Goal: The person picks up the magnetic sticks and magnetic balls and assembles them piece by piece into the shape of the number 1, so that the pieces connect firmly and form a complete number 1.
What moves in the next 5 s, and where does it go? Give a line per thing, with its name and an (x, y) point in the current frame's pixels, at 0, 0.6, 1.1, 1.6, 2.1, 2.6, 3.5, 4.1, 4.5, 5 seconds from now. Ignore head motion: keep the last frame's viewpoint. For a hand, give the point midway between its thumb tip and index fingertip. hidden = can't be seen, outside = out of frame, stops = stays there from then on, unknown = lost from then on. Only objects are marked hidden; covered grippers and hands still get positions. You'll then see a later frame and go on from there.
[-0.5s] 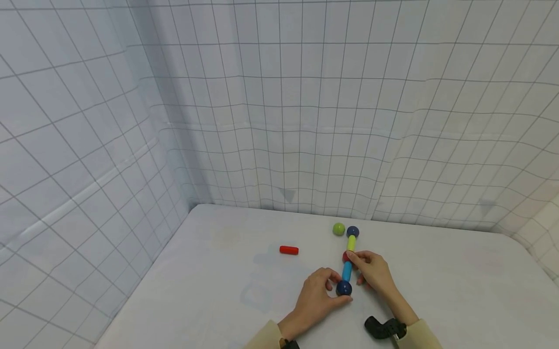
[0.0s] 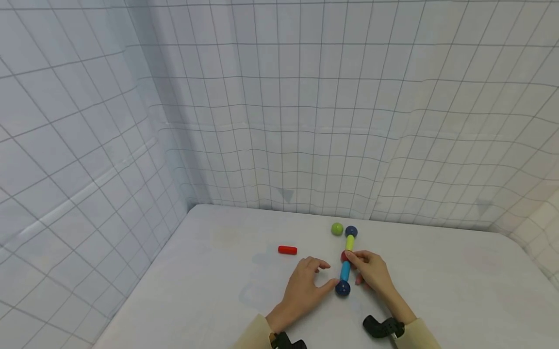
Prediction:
red magnetic stick: (287, 250) (287, 250) (290, 250) (291, 251) (291, 255) (295, 263) (308, 274) (317, 284) (322, 289) (325, 293)
left hand: (324, 273) (289, 250) (285, 249) (284, 250) (282, 254) (287, 262) (302, 276) (311, 287) (313, 292) (317, 296)

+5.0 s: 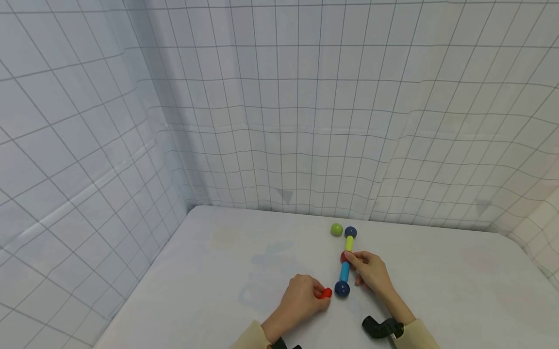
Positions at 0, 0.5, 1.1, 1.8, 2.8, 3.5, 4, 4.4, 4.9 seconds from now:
red magnetic stick: (325, 294) (328, 297) (331, 300) (335, 302) (336, 307) stops
left hand: (317, 297) (319, 301) (322, 303) (326, 303) (330, 304) (334, 305) (334, 301) (325, 294) (320, 272)

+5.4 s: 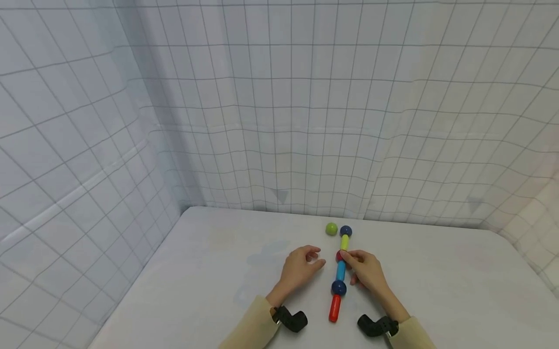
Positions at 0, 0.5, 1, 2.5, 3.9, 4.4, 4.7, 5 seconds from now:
green magnetic ball: (331, 229) (331, 229) (331, 229) (317, 235) (314, 290) stops
left hand: (313, 255) (316, 241) (320, 228) (311, 233) (309, 290) stops

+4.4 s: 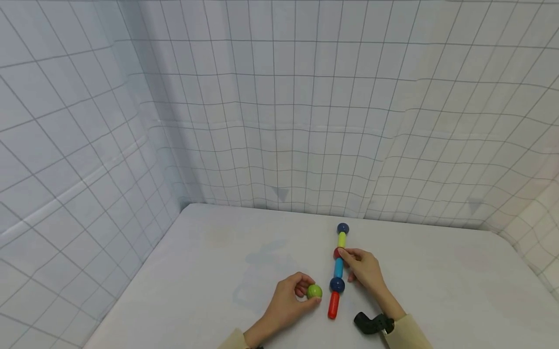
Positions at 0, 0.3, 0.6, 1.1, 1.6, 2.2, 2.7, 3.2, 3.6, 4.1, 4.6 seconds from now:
green magnetic ball: (314, 292) (315, 292) (314, 292) (311, 293) (311, 293) (311, 294) (311, 294) (312, 300) (314, 305) (316, 309) (318, 314)
left hand: (309, 291) (309, 291) (308, 291) (305, 292) (305, 293) (305, 294) (306, 293) (309, 298) (309, 305) (310, 309) (312, 313)
right hand: (331, 250) (332, 253) (334, 262) (325, 288) (322, 299) (319, 303) (319, 303) (319, 301) stops

